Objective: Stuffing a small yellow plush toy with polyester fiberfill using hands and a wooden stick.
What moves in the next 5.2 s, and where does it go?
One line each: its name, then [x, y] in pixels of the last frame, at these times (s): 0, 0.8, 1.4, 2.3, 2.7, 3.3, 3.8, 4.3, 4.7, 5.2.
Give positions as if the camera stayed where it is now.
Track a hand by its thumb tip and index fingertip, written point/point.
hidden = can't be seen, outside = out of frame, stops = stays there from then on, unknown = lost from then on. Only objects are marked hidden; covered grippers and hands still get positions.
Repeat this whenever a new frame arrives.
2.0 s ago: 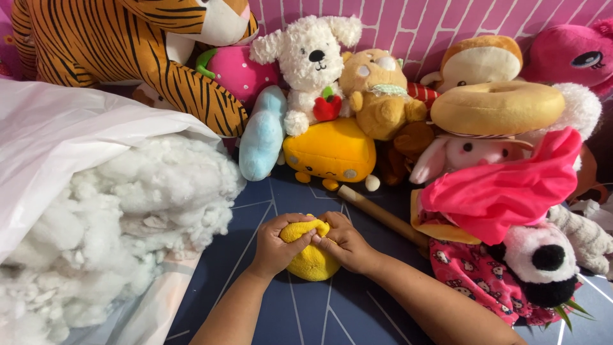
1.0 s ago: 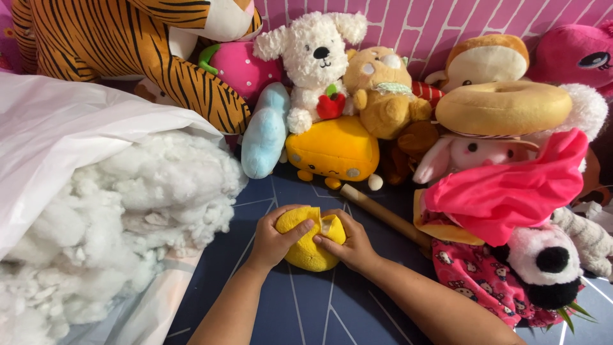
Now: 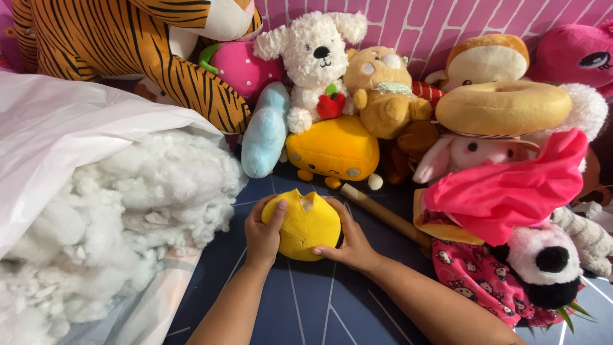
small round yellow plush toy: [305, 225] [312, 216] [314, 226] [319, 240] stops
left hand: [285, 199]/[282, 199] [312, 219]/[293, 192] [318, 229]/[302, 205] [329, 248]/[314, 206] [328, 242]/[311, 204] [325, 244]/[310, 205] [325, 246]/[312, 205] [325, 252]/[315, 210] [325, 245]/[310, 207] [326, 244]/[310, 206]
right hand: [313, 249]/[326, 197] [317, 228]/[336, 189] [323, 228]/[332, 206] [325, 230]/[326, 228] [326, 226]/[332, 220] [320, 236]/[339, 221] [321, 237]/[332, 227] [318, 235]/[339, 242] [320, 240]/[331, 224] [319, 244]/[335, 223]

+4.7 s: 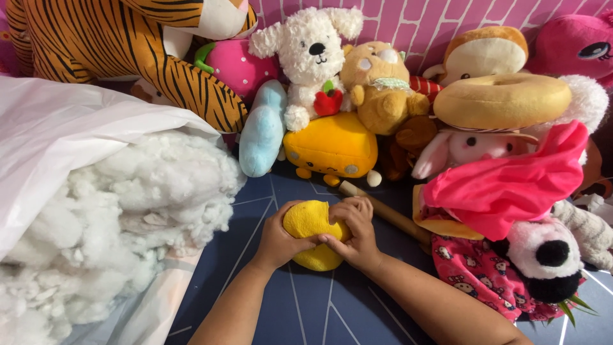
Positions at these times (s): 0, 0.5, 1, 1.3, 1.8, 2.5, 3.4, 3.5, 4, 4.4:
right hand: [318, 236]/[329, 220] [318, 240]/[334, 219] [322, 235]/[337, 235] [321, 234]/[323, 225] [323, 233]/[332, 219] [321, 230]/[335, 230] [321, 235]/[338, 233] [320, 236]/[339, 239] [322, 234]/[343, 237] [334, 220]/[345, 239]

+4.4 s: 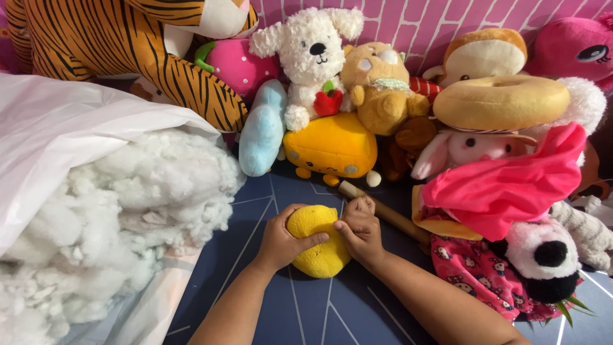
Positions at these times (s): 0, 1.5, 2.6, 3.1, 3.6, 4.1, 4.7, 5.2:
small round yellow plush toy: [319, 241] [313, 226] [306, 215] [314, 209] [308, 212] [313, 213] stops
left hand: [329, 238]/[313, 211] [319, 229]/[302, 201] [284, 198]/[277, 184] [316, 224]/[302, 198] [313, 216]/[280, 192] [304, 208]/[291, 197] [322, 241]/[292, 186] [319, 227]/[295, 184]
right hand: [334, 219]/[345, 238] [319, 233]/[324, 203] [314, 236]/[327, 188] [320, 225]/[341, 182] [329, 210]/[330, 184] [323, 222]/[338, 190] [323, 236]/[337, 177] [315, 227]/[331, 181]

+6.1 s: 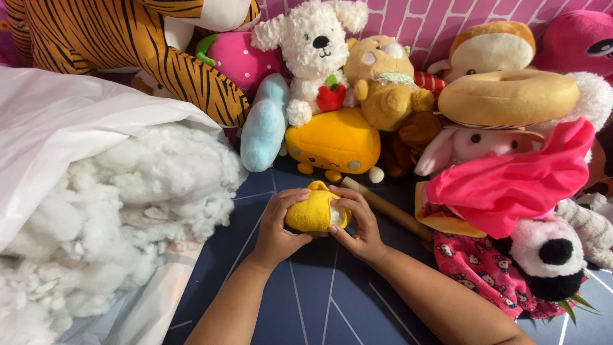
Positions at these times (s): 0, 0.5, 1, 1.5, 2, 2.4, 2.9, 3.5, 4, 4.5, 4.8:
small round yellow plush toy: [316, 210] [318, 219] [319, 218] [321, 218] [323, 220] [323, 226] [323, 226] [321, 221] [318, 218] [316, 214] [315, 213]
left hand: [326, 233]/[308, 198] [329, 243]/[325, 211] [332, 240]/[327, 214] [332, 241]/[328, 215] [333, 243]/[328, 217] [335, 247]/[334, 223] [332, 248]/[331, 221] [334, 244]/[329, 215] [331, 239]/[326, 213] [292, 196]/[287, 181] [311, 231]/[298, 180]
right hand: [328, 227]/[330, 202] [320, 228]/[329, 225] [328, 222]/[332, 215] [343, 213]/[339, 191] [340, 214]/[325, 199] [329, 217]/[329, 208] [319, 231]/[323, 209] [336, 218]/[320, 200] [320, 222]/[320, 193] [342, 208]/[328, 190] [343, 223]/[343, 177]

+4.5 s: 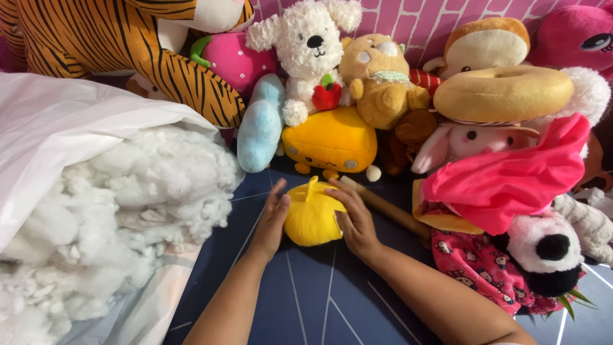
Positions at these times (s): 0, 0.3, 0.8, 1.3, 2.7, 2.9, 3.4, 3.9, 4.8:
small round yellow plush toy: [313, 213] [313, 212] [316, 229] [315, 232] [315, 232] [316, 234] [317, 224] [315, 213] [317, 232]
left hand: [289, 195]/[285, 181] [309, 230]/[295, 179] [317, 232]/[306, 204] [314, 229]/[309, 199] [318, 226]/[311, 202] [320, 229]/[312, 205] [328, 240]/[315, 212] [277, 192]/[297, 184] [314, 223]/[294, 209]
right hand: [339, 206]/[325, 188] [341, 222]/[340, 175] [325, 219]/[326, 195] [329, 222]/[322, 201] [329, 212]/[323, 198] [328, 213]/[334, 205] [322, 225]/[315, 199] [334, 206]/[349, 177] [329, 221]/[334, 198]

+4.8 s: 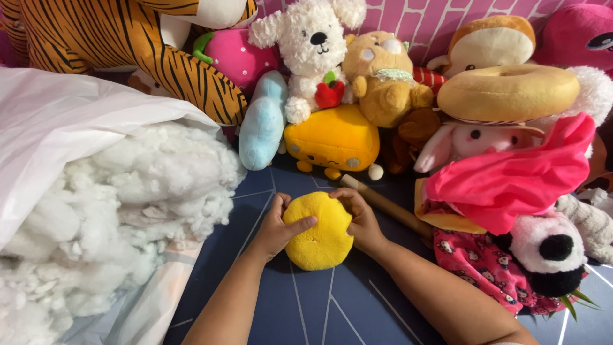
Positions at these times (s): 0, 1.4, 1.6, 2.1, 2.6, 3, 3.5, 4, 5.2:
small round yellow plush toy: [318, 230] [320, 230] [321, 231] [312, 211] [304, 212] [310, 222] [308, 217] [311, 230] [307, 236]
left hand: [314, 220]/[294, 207] [325, 229]/[313, 199] [327, 233]/[316, 205] [324, 227]/[316, 212] [302, 215]/[281, 191] [305, 219]/[290, 189] [300, 213]/[288, 184] [315, 237]/[304, 203] [317, 227]/[307, 212]
right hand: [330, 219]/[335, 196] [339, 209]/[331, 193] [338, 210]/[337, 198] [333, 214]/[334, 207] [363, 191]/[353, 199] [355, 196]/[347, 192] [326, 221]/[334, 191] [318, 233]/[329, 213] [317, 235]/[324, 224]

